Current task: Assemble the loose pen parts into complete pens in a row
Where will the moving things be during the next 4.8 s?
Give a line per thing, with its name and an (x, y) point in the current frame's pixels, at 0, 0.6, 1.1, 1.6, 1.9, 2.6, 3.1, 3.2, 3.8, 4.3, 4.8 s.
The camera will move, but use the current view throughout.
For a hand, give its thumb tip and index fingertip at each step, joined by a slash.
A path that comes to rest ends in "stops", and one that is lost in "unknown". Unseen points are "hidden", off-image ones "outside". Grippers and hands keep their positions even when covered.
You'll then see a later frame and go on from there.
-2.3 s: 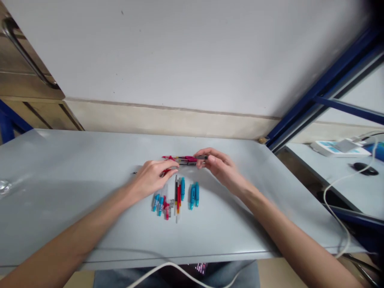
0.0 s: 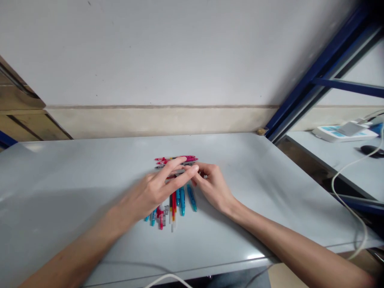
clear pen barrel with blue clicker: (147, 218) (147, 218) (147, 218) (147, 218) (147, 218) (147, 218) (144, 206) (142, 201) (140, 205) (141, 198) (157, 172)
red ink refill: (175, 204) (175, 204) (175, 204) (175, 204) (175, 204) (175, 204) (175, 204) (175, 204) (174, 203) (179, 186) (182, 162)
left hand: (173, 182)/(197, 172) (170, 171)/(169, 169) (170, 170)/(171, 169) (168, 170)/(169, 171) (164, 170)/(167, 169) (157, 195)/(143, 203) (155, 190)/(143, 198) (152, 186)/(141, 190) (154, 182)/(145, 188) (155, 177)/(146, 185) (165, 172)/(166, 171)
right hand: (188, 165)/(191, 184) (192, 158)/(199, 180) (190, 159)/(201, 178) (190, 167)/(194, 175) (196, 167)/(195, 166) (177, 186)/(175, 188) (177, 188)/(177, 192) (177, 188)/(176, 192) (169, 184)/(173, 189) (172, 170)/(177, 176) (189, 152)/(191, 155)

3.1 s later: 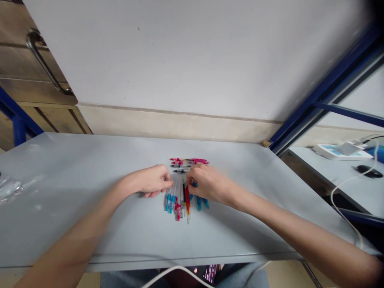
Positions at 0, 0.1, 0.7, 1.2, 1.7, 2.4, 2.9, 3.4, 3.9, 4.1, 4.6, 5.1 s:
clear pen barrel with blue clicker: (167, 197) (165, 192) (163, 196) (163, 191) (178, 170) (177, 168) (177, 169) (179, 167) (180, 167) (163, 163) (161, 167) (163, 170)
red ink refill: (188, 197) (188, 197) (188, 199) (195, 183) (199, 162) (200, 160) (199, 160) (189, 166) (187, 163) (166, 142) (161, 147) (166, 151)
left hand: (172, 185)/(162, 191) (170, 182)/(160, 184) (171, 179)/(164, 183) (172, 174)/(165, 180) (183, 170)/(184, 169) (184, 168)/(185, 169) (186, 170)/(186, 166) (186, 169)/(186, 168) (185, 162)/(185, 169) (171, 143)/(170, 151) (165, 148)/(162, 150) (172, 151)/(168, 153)
right hand: (193, 186)/(193, 189) (192, 186)/(192, 189) (185, 182)/(188, 187) (191, 168)/(195, 174) (207, 154)/(207, 157) (211, 151)/(210, 154) (210, 152)/(209, 155) (199, 165)/(197, 169) (195, 166)/(192, 164) (193, 169)/(191, 163) (188, 185)/(183, 185) (186, 208)/(185, 200)

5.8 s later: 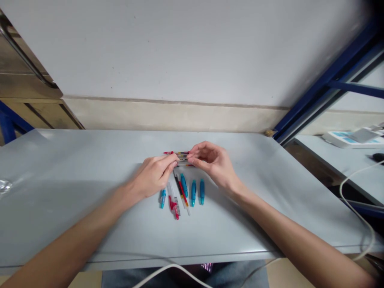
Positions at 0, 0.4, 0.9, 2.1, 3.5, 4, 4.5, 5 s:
clear pen barrel with blue clicker: (164, 168) (164, 168) (140, 171) (137, 174) (153, 168) (178, 155) (177, 159) (177, 159)
red ink refill: (178, 159) (178, 160) hidden hidden hidden (186, 155) (185, 158) (185, 158)
blue pen grip section: (202, 191) (202, 191) (202, 191) (190, 150) (197, 172) (199, 154) (196, 158) (197, 157)
left hand: (175, 163)/(177, 169) (175, 164)/(176, 170) (182, 172)/(176, 175) (178, 168)/(176, 172) (189, 179)/(204, 160) (175, 157)/(179, 153) (178, 160)/(180, 159) (179, 163)/(179, 162)
right hand: (188, 158)/(191, 154) (188, 158)/(193, 155) (180, 166)/(184, 170) (192, 154)/(192, 146) (188, 171)/(187, 176) (199, 152)/(200, 155) (200, 150)/(198, 159) (200, 150)/(203, 162)

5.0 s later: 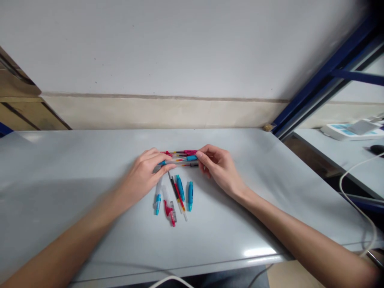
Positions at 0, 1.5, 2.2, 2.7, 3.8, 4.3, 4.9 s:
clear pen barrel with blue clicker: (158, 198) (158, 198) (158, 198) (158, 198) (151, 198) (150, 199) (148, 193)
red ink refill: (180, 159) (186, 166) (184, 166) (180, 166) hidden hidden hidden
red ink refill: (179, 198) (179, 198) (179, 198) (179, 198) (179, 198) (170, 200) (177, 191)
blue pen grip section: (192, 158) (200, 166) (197, 167) (192, 167) hidden hidden hidden
left hand: (174, 165)/(174, 164) (168, 168)/(171, 167) (167, 166)/(168, 165) (163, 164)/(165, 164) (155, 178)/(144, 182) (157, 178)/(149, 186) (158, 173)/(146, 181)
right hand: (196, 151)/(199, 163) (202, 169)/(198, 165) (200, 170)/(198, 166) (196, 168)/(193, 167) (176, 184)/(177, 185) (170, 181)/(175, 184) (175, 170)/(180, 175)

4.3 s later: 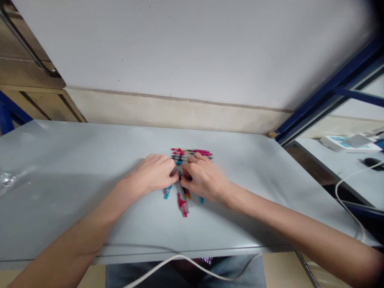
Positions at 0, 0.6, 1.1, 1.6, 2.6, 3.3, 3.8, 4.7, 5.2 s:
clear pen barrel with blue clicker: (168, 190) (165, 185) (177, 159) (181, 159) (178, 160) (180, 163) (172, 160) (157, 154) (164, 161)
red ink refill: (188, 192) (195, 184) (212, 166) (200, 155) (197, 155) (193, 160) (194, 166) (155, 136) (170, 141)
small metal spring: hidden hidden hidden hidden hidden hidden (191, 200) (187, 200) (191, 184)
left hand: (172, 173)/(165, 180) (173, 169)/(162, 175) (178, 162)/(174, 164) (181, 160)/(191, 159) (188, 160)/(190, 161) (188, 161)/(190, 166) (193, 169)/(191, 171) (157, 137)/(157, 142) (172, 143)/(175, 145)
right hand: (184, 176)/(189, 179) (190, 166)/(196, 170) (208, 150)/(208, 159) (210, 151)/(207, 152) (205, 153)/(204, 156) (199, 156)/(204, 166) (198, 164)/(200, 170) (183, 202)/(183, 194) (188, 180)/(193, 180)

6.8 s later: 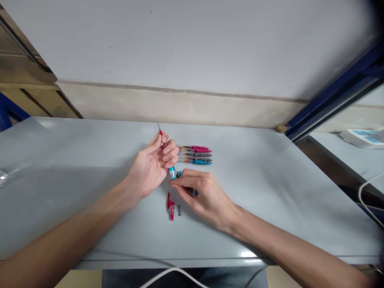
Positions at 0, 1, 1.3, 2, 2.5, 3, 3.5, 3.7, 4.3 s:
clear pen barrel with blue clicker: (169, 160) (166, 165) (167, 165) (142, 168) (165, 163) (135, 167) (135, 167) (137, 169) (175, 171)
red ink refill: (163, 138) (182, 158) (183, 158) hidden hidden hidden hidden hidden (182, 168)
blue pen grip section: (198, 193) (198, 193) (198, 193) (198, 193) (198, 193) (198, 193) (192, 190) (197, 158) (199, 155)
small metal spring: (172, 184) (192, 159) (190, 160) hidden hidden hidden hidden hidden hidden
left hand: (165, 135)/(163, 145) (182, 159)/(185, 163) (182, 160)/(185, 162) (189, 167)/(185, 171) (179, 157)/(181, 162) (180, 160)/(182, 164) (179, 160)/(184, 160) (182, 161)/(186, 161) (184, 170)/(187, 169)
right hand: (176, 186)/(175, 199) (195, 156)/(194, 157) (192, 159)/(194, 156) (194, 154)/(193, 166) (196, 154)/(195, 155) (202, 194)/(193, 182) (202, 189)/(189, 187) (201, 165)/(189, 155) (199, 157)/(205, 147)

